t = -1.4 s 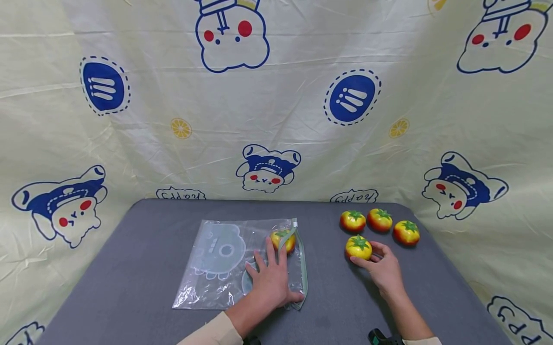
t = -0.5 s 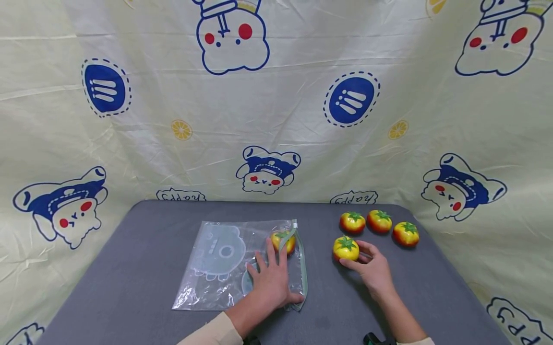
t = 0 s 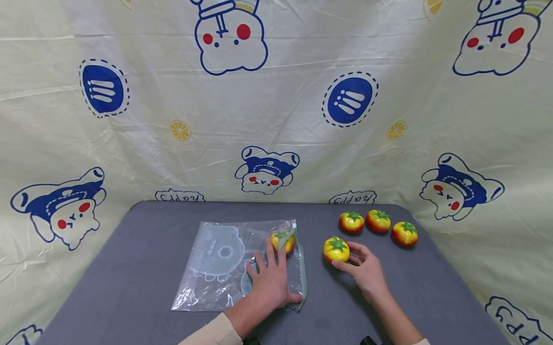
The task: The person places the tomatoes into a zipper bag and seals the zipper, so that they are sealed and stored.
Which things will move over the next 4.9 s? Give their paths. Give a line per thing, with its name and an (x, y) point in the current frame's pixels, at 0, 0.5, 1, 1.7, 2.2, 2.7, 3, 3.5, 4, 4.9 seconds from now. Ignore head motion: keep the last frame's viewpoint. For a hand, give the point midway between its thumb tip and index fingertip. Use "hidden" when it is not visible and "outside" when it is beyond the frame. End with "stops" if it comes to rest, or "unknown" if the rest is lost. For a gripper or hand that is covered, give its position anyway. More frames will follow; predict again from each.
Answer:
yellow-red tomato: (283, 242) (283, 242) (283, 242) (283, 242) (283, 242) (281, 240) (276, 239) (270, 236) (266, 235) (260, 234)
yellow-red tomato: (336, 251) (328, 253) (318, 255) (308, 257) (305, 256) (303, 254) (299, 253) (294, 249) (291, 245) (286, 242)
right hand: (347, 250) (340, 251) (331, 254) (321, 255) (319, 254) (318, 252) (315, 252) (310, 248) (307, 246) (303, 245)

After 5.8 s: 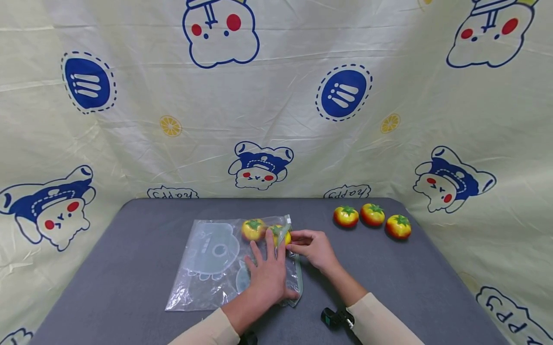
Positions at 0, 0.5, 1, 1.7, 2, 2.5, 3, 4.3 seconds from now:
right hand: (297, 240) (297, 241) (302, 242) (325, 235) (343, 228) (374, 219) (394, 213) (409, 219)

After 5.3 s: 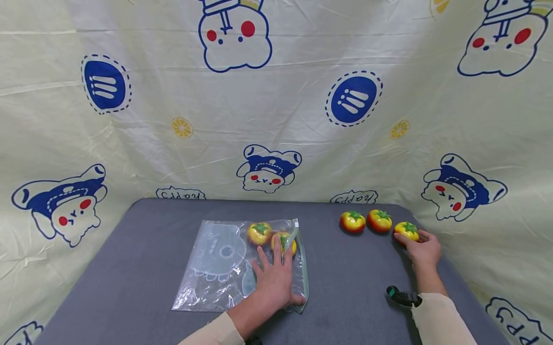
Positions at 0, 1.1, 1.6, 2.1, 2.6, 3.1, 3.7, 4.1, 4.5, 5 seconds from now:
yellow-red tomato: hidden (401, 236) (391, 238) (379, 242) (363, 246) (346, 249) (333, 251) (325, 254) (318, 256) (312, 257)

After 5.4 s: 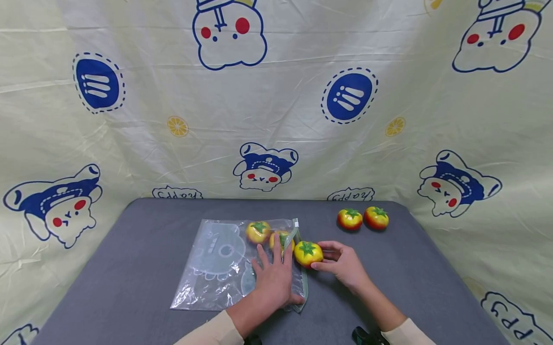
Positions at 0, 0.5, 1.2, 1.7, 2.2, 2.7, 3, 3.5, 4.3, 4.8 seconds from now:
yellow-red tomato: (258, 232) (252, 232) (245, 231) (242, 230) stops
yellow-red tomato: (282, 243) (275, 242) (268, 242) (264, 242) (261, 242) stops
yellow-red tomato: (308, 254) (303, 253) (296, 249) (293, 246) (290, 246) (287, 246) (286, 246) (287, 248) stops
right hand: (323, 252) (317, 250) (311, 247) (310, 245) (308, 245) (306, 244) (306, 244) (308, 244) (322, 240) (338, 233)

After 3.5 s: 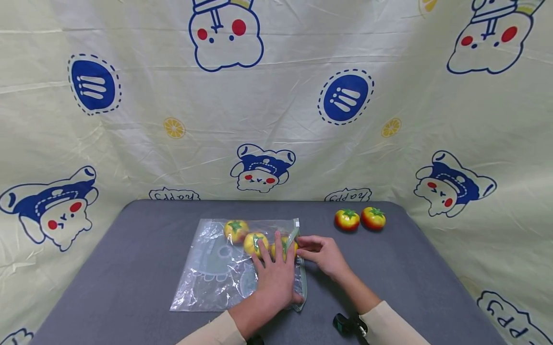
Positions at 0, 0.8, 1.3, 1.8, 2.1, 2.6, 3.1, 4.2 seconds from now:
right hand: (306, 245) (319, 241) (336, 234) (353, 227) (367, 222) (380, 218) (386, 215) (386, 215)

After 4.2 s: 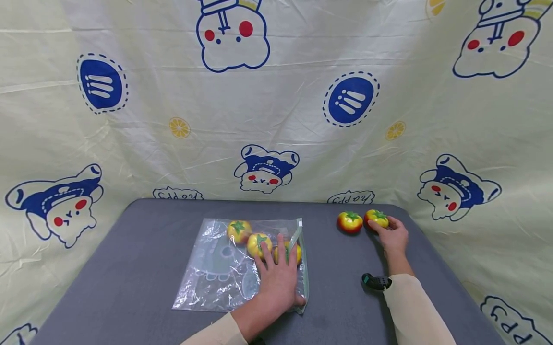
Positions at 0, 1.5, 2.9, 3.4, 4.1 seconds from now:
yellow-red tomato: (376, 221) (376, 221) (379, 228) (377, 231) (365, 242)
right hand: (389, 218) (388, 220) (391, 226) (387, 230) (376, 240)

